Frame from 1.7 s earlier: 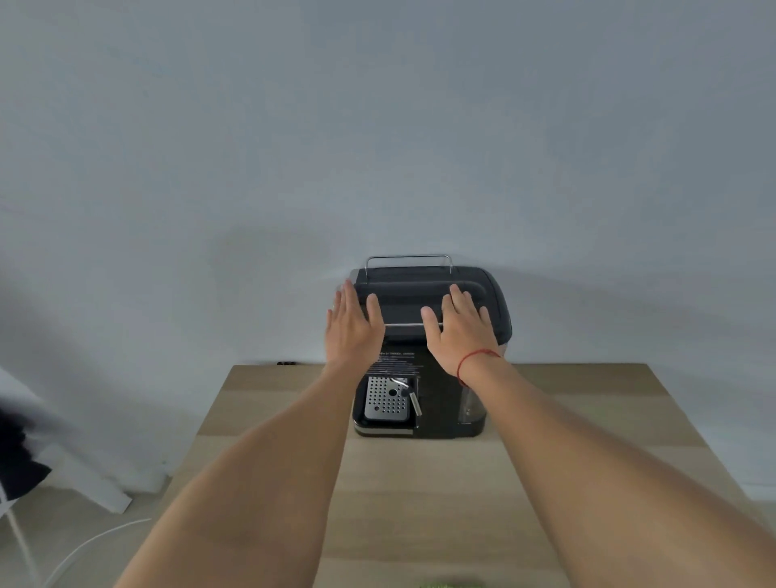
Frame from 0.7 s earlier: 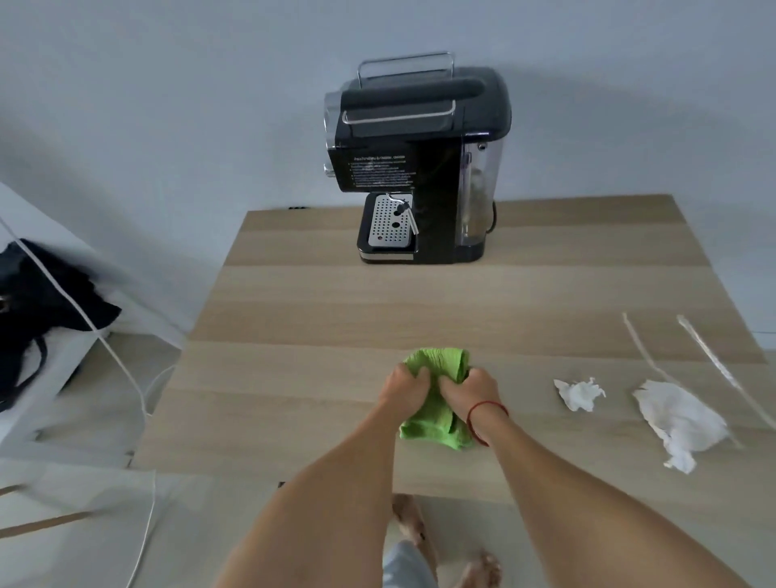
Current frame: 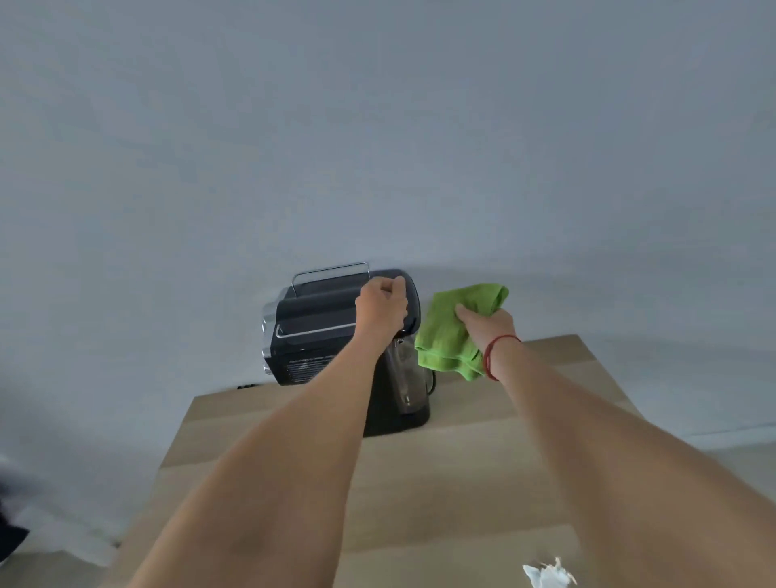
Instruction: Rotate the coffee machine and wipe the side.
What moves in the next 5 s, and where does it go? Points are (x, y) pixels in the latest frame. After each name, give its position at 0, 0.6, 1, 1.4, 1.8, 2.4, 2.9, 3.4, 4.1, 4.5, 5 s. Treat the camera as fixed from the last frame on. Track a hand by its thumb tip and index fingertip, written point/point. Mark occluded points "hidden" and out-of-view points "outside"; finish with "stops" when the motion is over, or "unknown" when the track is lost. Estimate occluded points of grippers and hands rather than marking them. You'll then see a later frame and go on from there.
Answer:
green cloth: (455, 330) (414, 337) (413, 343) (413, 364) (419, 387) (408, 341) (415, 381) (410, 297) (420, 379) (415, 330) (431, 389)
left hand: (399, 278)/(404, 290) (398, 271)/(393, 267) (397, 274)/(393, 267) (399, 274)/(394, 267) (399, 275)/(394, 269) stops
right hand: (457, 307)/(463, 313) (455, 286)/(422, 309) (427, 295)/(407, 307) (430, 315)/(407, 327) (426, 346)/(418, 352) (432, 300)/(401, 306) (427, 336)/(410, 351) (413, 273)/(401, 285) (429, 334)/(405, 336) (417, 286)/(396, 299) (417, 313)/(400, 335)

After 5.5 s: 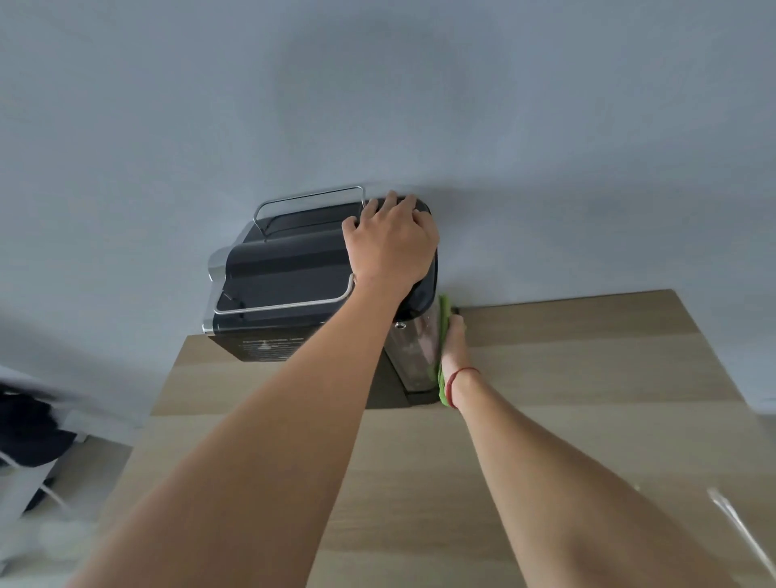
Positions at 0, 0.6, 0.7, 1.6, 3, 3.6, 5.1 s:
green cloth: (443, 348) (439, 248) (440, 262) (438, 295) (418, 325) (419, 321) (446, 326)
left hand: (412, 211)/(411, 203) (411, 212)/(409, 202) (411, 213)/(410, 202) (409, 211)/(410, 208) (411, 213)/(408, 217) (410, 215)/(406, 220) (417, 205)/(416, 217)
right hand: (448, 315)/(431, 301) (434, 238)/(412, 243) (441, 246)/(417, 255) (438, 264)/(414, 263) (436, 328)/(453, 297) (440, 322)/(448, 286) (436, 264)/(417, 296)

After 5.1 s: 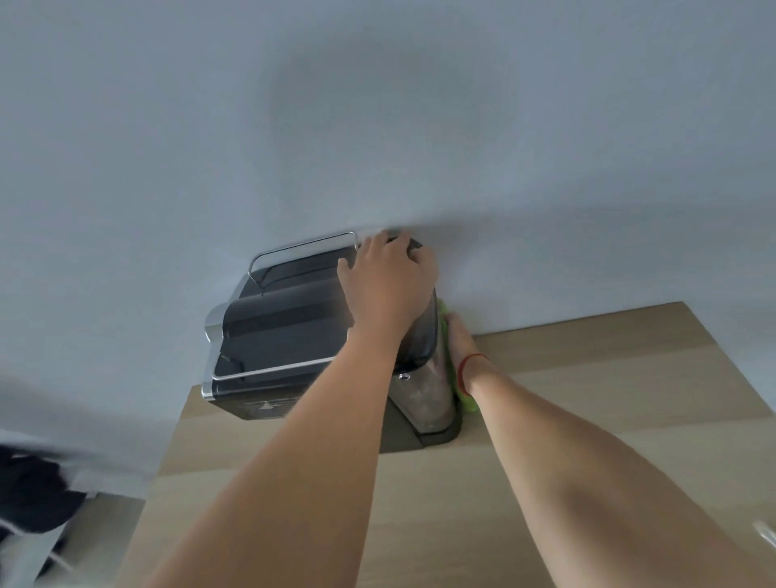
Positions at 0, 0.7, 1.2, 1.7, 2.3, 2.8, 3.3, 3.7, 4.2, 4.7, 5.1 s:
green cloth: (452, 361) (433, 290) (442, 362) (446, 349) (431, 269) (440, 352) (439, 308) (437, 301) (455, 358) (449, 329) (484, 249)
left hand: (410, 248)/(411, 258) (414, 247)/(405, 241) (409, 251)/(403, 234) (410, 247)/(405, 252) (412, 248)/(405, 249) (409, 247)/(406, 258) (408, 249)/(405, 257) (408, 248)/(405, 253) (410, 247)/(408, 255) (409, 251)/(408, 264) (416, 208)/(430, 284)
right hand: (436, 300)/(420, 330) (432, 275)/(413, 282) (441, 316)/(416, 330) (447, 322)/(434, 339) (433, 266)/(405, 280) (451, 304)/(417, 321) (450, 311)/(425, 334) (437, 314)/(419, 305) (438, 317)/(435, 341) (451, 279)/(426, 298) (545, 213)/(482, 216)

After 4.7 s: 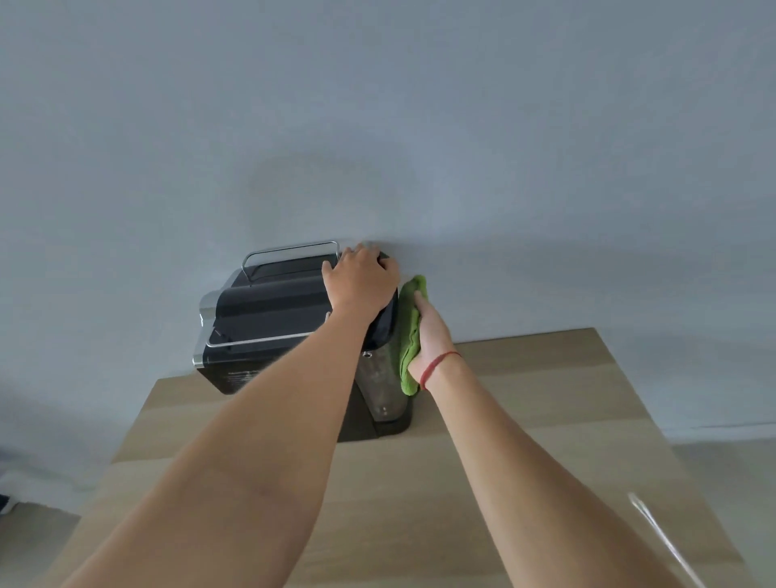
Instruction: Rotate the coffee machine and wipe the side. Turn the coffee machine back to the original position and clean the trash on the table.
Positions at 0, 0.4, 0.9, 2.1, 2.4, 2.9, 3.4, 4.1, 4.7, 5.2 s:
black espresso machine: (309, 342) (309, 342) (309, 342) (309, 342) (315, 356) (316, 353) (319, 380) (326, 399) (328, 400) (340, 380)
green cloth: (409, 335) (442, 270) (325, 465) outside stops
left hand: (381, 258)/(379, 270) (389, 221)/(395, 277) (294, 427)/(284, 408) (246, 417)/(240, 407) (232, 330)/(232, 308) (238, 318)/(243, 296) (246, 316)/(230, 293) (253, 346)/(229, 335) (220, 352)/(233, 353) (238, 339)/(253, 341)
right hand: (412, 283)/(391, 300) (475, 233)/(434, 232) (339, 446)/(340, 441) (347, 432)/(374, 416) (312, 325)/(390, 339) (307, 329)/(398, 330) (337, 330)/(371, 321) (366, 331)/(370, 323) (388, 334)/(385, 326) (400, 307)/(393, 320)

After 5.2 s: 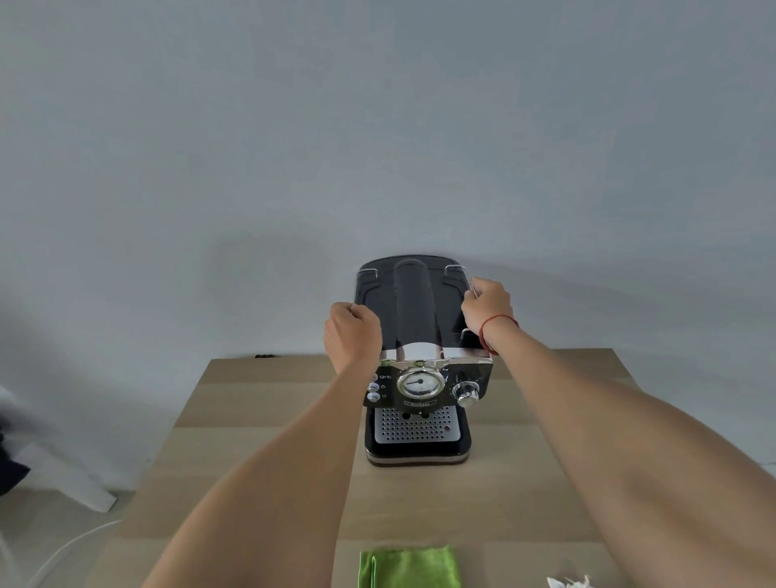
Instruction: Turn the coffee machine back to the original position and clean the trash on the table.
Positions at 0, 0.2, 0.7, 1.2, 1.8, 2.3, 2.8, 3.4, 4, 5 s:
small crumpled white tissue: (567, 583) (567, 583) (567, 583) (567, 583) outside (335, 562) outside outside hidden hidden
left hand: (350, 310)/(357, 314) (346, 310)/(353, 315) (377, 316)/(358, 310) (583, 458)/(569, 451) outside outside/(328, 574) outside outside outside (654, 581)/(622, 568)
right hand: (478, 299)/(480, 305) (476, 300)/(475, 309) (504, 319)/(503, 348) (652, 478)/(649, 466) outside (412, 579)/outside outside outside outside (719, 575)/(709, 555)

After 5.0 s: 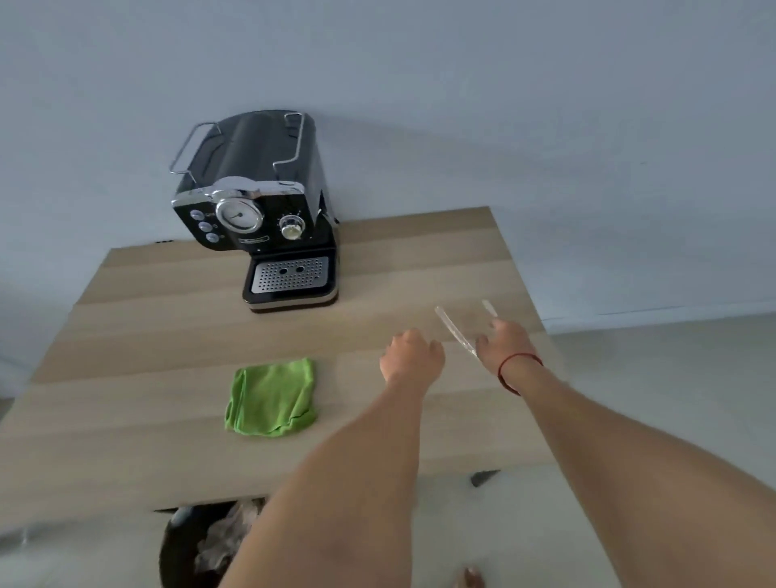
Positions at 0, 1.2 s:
bent clear plastic straw wrapper: (470, 348) (156, 418)
straight clear plastic straw wrapper: (497, 318) (191, 386)
left hand: (432, 342)/(420, 343) (161, 414)/(172, 405)
right hand: (484, 336)/(490, 328) (227, 389)/(232, 392)

